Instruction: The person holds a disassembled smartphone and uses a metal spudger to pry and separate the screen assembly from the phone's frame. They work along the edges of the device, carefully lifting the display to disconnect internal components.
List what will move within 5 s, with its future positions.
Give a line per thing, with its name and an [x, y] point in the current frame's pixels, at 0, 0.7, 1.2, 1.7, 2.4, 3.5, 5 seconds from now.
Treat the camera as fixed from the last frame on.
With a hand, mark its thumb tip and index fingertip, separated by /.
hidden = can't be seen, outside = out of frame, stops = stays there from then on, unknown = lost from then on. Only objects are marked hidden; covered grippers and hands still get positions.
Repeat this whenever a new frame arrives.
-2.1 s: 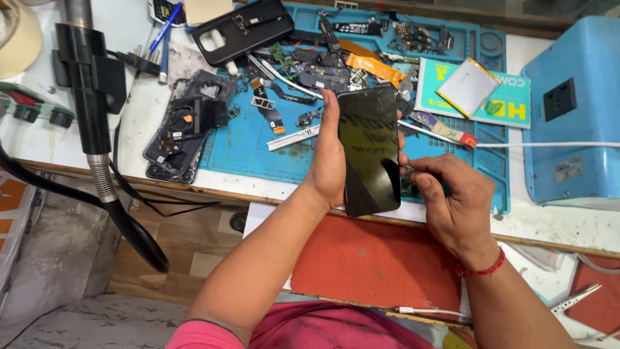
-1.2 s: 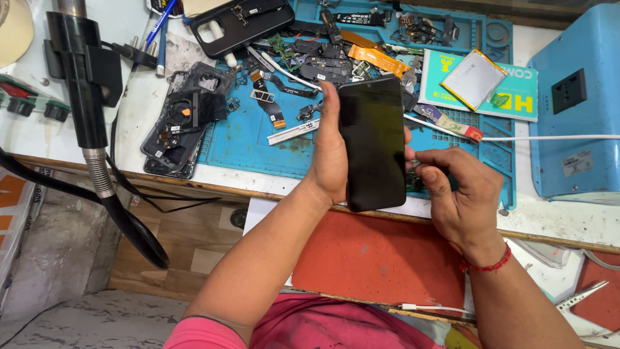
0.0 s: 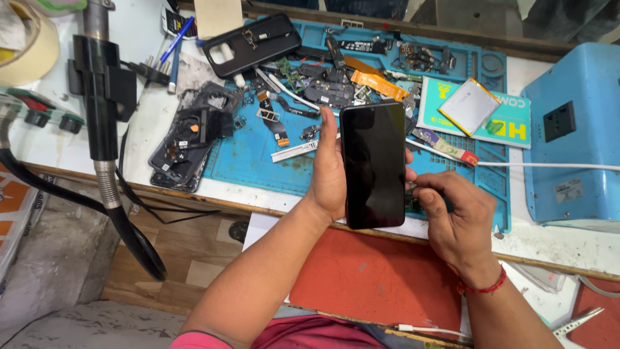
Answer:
black smartphone with red frame: [373, 166] [372, 169] [374, 169] [375, 170] [374, 170] [387, 186] [395, 188]
left hand: [317, 108]/[398, 126] [317, 111]/[397, 127] [322, 112]/[398, 126] [324, 110]/[400, 126] [324, 112]/[401, 135] [340, 157]/[421, 172] [374, 145]/[374, 136]
right hand: [417, 188]/[418, 183] [417, 189]/[416, 184] [417, 190]/[417, 185] [417, 191]/[416, 186] [415, 189]/[415, 189] [422, 191]/[424, 194] [394, 213]/[404, 199]

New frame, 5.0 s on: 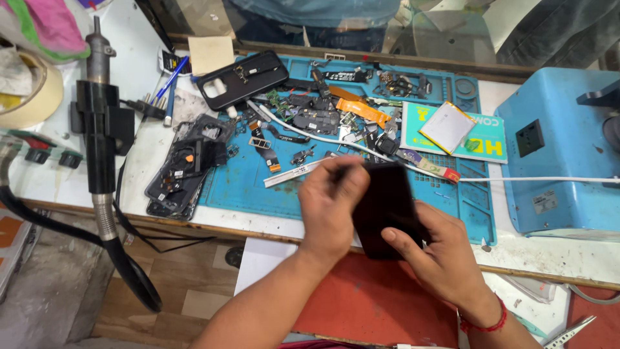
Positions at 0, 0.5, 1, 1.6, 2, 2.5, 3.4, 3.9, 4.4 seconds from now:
black smartphone with red frame: [383, 208] [371, 195] [365, 194] [376, 199] [372, 187] [359, 185] [397, 181] [388, 161] [372, 163]
left hand: [360, 169]/[359, 161] [324, 157]/[379, 151] [296, 162]/[380, 144] [331, 164]/[373, 145] [362, 163]/[390, 156] [297, 153]/[374, 151] [374, 178]/[350, 139] [390, 187]/[382, 151] [386, 186]/[377, 147]
right hand: [385, 232]/[393, 218] [396, 223]/[400, 213] [401, 215]/[386, 210] [407, 202]/[382, 205] [400, 211]/[391, 195] [393, 223]/[382, 197] [445, 198]/[461, 173] [392, 219]/[409, 187] [409, 217]/[405, 205]

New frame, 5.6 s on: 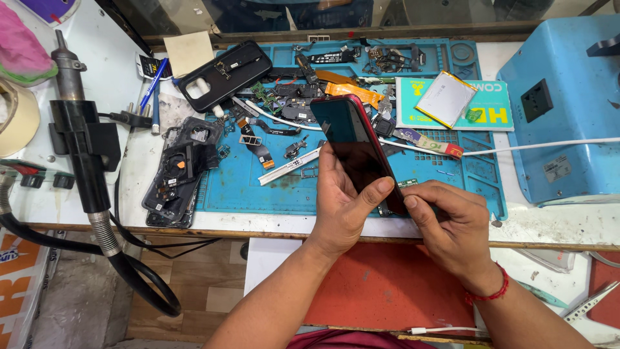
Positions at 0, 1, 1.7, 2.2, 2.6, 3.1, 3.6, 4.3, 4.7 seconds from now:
black smartphone with red frame: [360, 155] [329, 167] [343, 167] [330, 162] [334, 157] [349, 165] [215, 202] [329, 157] [348, 162]
white metal blade pry tool: [290, 168] [290, 168] [290, 168] [290, 168] [290, 168] [290, 168] [353, 186] [472, 220] [473, 238]
left hand: [388, 183]/[360, 135] [380, 192]/[333, 156] [382, 193]/[340, 155] [352, 180]/[332, 156] [354, 181]/[340, 155] [379, 201]/[352, 162] [257, 204]/[202, 167] [347, 172]/[333, 144] [369, 186]/[346, 155]
right hand: [409, 196]/[405, 193] [397, 207]/[437, 218] [400, 203]/[431, 214] [565, 272]/[584, 272] [543, 338]/[539, 313] [439, 344]/[453, 322] [301, 178]/[278, 160] [428, 214]/[429, 200] [421, 216]/[424, 202]

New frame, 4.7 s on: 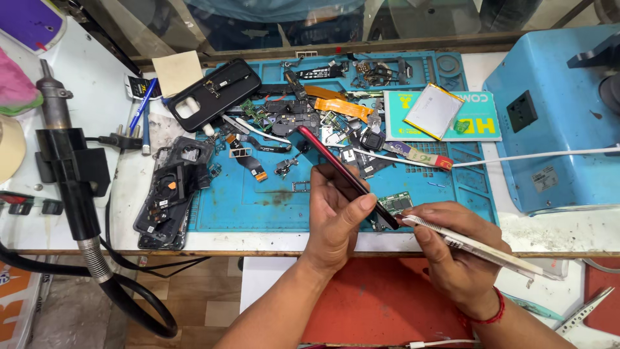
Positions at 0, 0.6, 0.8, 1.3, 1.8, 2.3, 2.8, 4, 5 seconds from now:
black smartphone with red frame: [347, 177] [339, 176] [339, 176] [337, 176] [338, 175] [336, 176] [334, 179] [395, 209] [361, 188]
white metal blade pry tool: [477, 248] [461, 248] [462, 246] [452, 256] [458, 226] [460, 234] [482, 230] [452, 163] [452, 163]
left hand: [369, 201]/[345, 170] [365, 197]/[342, 163] [365, 197]/[342, 160] [369, 198]/[339, 157] [371, 197]/[340, 158] [371, 197]/[339, 159] [370, 198]/[338, 158] [414, 220]/[359, 193] [400, 206]/[349, 181]
right hand: [423, 228]/[425, 214] [407, 224]/[411, 215] [409, 222]/[412, 214] [402, 220]/[407, 215] [403, 219]/[404, 210] [408, 220]/[412, 213] [434, 222]/[439, 216] [408, 220]/[405, 203] [412, 211]/[406, 207]

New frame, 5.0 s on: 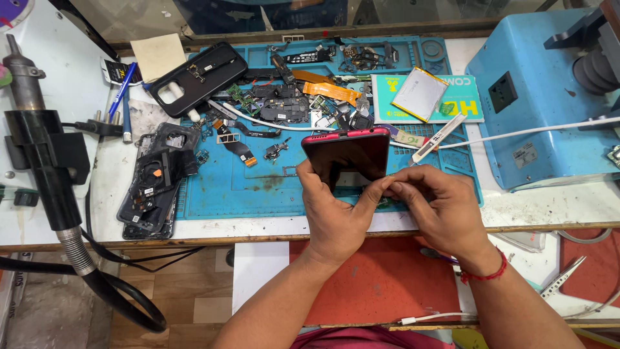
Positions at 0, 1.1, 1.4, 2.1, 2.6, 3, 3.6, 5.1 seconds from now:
black smartphone with red frame: [349, 163] [333, 154] [333, 153] [343, 153] [343, 153] [343, 154] [330, 232] [406, 260]
left hand: [388, 179]/[337, 155] [383, 180]/[330, 141] [382, 180]/[331, 144] [378, 180]/[347, 143] [379, 181]/[346, 143] [381, 183]/[349, 148] [358, 261]/[335, 216] [438, 305]/[388, 241]
right hand: [399, 186]/[393, 181] [474, 192]/[464, 188] [476, 185]/[465, 165] [401, 199]/[399, 196] [398, 199]/[396, 198] [396, 198]/[398, 200] [384, 284]/[380, 269] [453, 266]/[445, 251]

